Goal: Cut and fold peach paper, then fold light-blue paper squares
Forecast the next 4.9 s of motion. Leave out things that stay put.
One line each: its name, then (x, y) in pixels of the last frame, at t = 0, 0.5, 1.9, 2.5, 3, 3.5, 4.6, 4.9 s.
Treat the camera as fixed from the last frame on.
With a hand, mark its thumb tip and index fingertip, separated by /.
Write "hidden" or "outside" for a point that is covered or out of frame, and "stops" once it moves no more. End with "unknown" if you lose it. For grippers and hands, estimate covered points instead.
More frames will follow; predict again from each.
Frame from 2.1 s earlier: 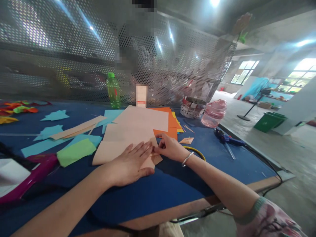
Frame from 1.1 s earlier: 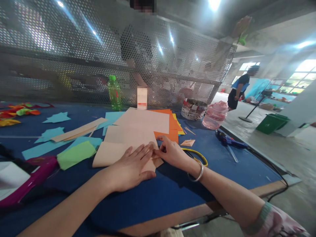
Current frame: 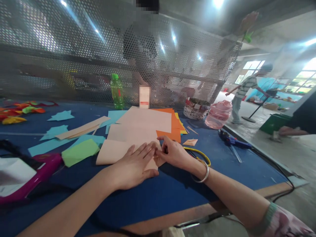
large peach paper sheet: (129, 144) (130, 144) (131, 145) (132, 145) (133, 145) (130, 146) (133, 145) (133, 149)
left hand: (159, 171)/(157, 149) (160, 172)/(156, 149) (156, 173)/(155, 150) (129, 172)/(136, 151) (121, 176)/(118, 151) (156, 183)/(152, 157) (127, 174)/(126, 149) (123, 141)/(118, 129)
right hand: (157, 152)/(157, 141) (156, 154)/(157, 141) (155, 154)/(157, 142) (156, 155)/(157, 142) (156, 155)/(157, 142) (156, 155)/(157, 141) (160, 156)/(158, 135) (161, 157)/(157, 149)

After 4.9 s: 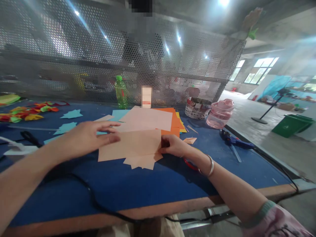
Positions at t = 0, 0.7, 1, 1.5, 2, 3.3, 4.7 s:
large peach paper sheet: (132, 144) (129, 162) (128, 162) (128, 163) (128, 162) (129, 162) (129, 158)
left hand: (122, 135)/(119, 125) (136, 165)/(134, 162) (141, 152)/(143, 157) (143, 154)/(147, 159) (145, 153)/(151, 156) (146, 157)/(152, 161) (145, 157)/(154, 161)
right hand: (158, 153)/(155, 146) (170, 155)/(155, 162) (170, 154)/(156, 161) (168, 154)/(155, 160) (168, 154)/(156, 160) (170, 160)/(149, 155) (164, 156)/(152, 159)

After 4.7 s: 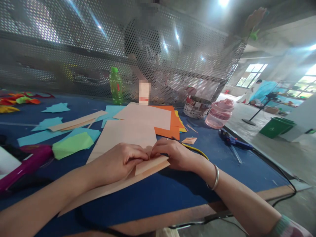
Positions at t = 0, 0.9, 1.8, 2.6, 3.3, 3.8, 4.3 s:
large peach paper sheet: (124, 161) (124, 147) (128, 138) (128, 140) (140, 102) (136, 141) (133, 141)
left hand: (143, 159)/(153, 163) (120, 113)/(143, 132) (116, 118)/(113, 105) (143, 160)/(153, 161) (121, 111)/(115, 104) (125, 127)/(130, 128) (118, 124)/(118, 122)
right hand: (164, 158)/(151, 161) (157, 151)/(158, 154) (157, 148)/(161, 152) (155, 150)/(157, 152) (170, 124)/(170, 126) stops

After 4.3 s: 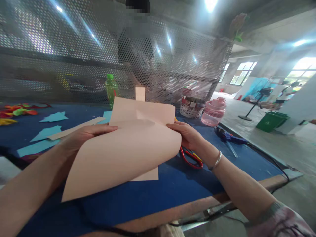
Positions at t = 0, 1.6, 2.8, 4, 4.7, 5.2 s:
large peach paper sheet: (132, 144) (132, 177) (132, 192) (128, 188) stops
left hand: (117, 128)/(117, 126) (105, 139)/(110, 137) (144, 155)/(149, 154) (143, 152)/(141, 161) (140, 148)/(136, 156) (142, 148)/(142, 153)
right hand: (166, 126)/(165, 125) (159, 141)/(160, 143) (159, 150)/(155, 155) (153, 158)/(152, 160) (158, 146)/(152, 139) (157, 148)/(150, 148)

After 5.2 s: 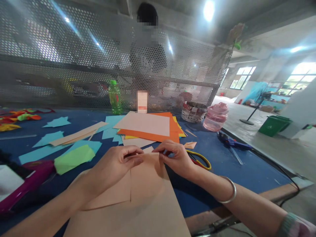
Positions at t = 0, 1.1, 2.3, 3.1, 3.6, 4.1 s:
left hand: (145, 156)/(145, 160) (144, 157)/(142, 165) (145, 157)/(143, 165) (145, 157)/(144, 163) (140, 157)/(133, 165) (140, 161)/(134, 165)
right hand: (160, 155)/(153, 154) (155, 157)/(150, 154) (150, 157)/(150, 160) (151, 155)/(153, 162) stops

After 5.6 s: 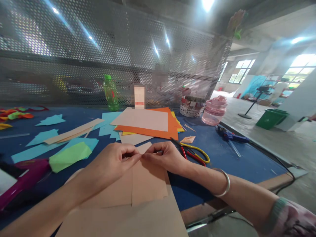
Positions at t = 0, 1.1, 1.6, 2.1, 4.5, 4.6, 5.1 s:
large peach paper sheet: (126, 199) (123, 200) (131, 191) (139, 149) (137, 129) (132, 145) (127, 150)
left hand: (143, 153)/(139, 164) (140, 153)/(136, 160) (126, 150)/(120, 155) (126, 132)/(119, 144) unknown
right hand: (141, 158)/(145, 161) (142, 152)/(143, 156) (151, 143)/(152, 147) (167, 125)/(166, 129) (160, 142)/(155, 142) (157, 152)/(151, 148) (158, 157)/(148, 153)

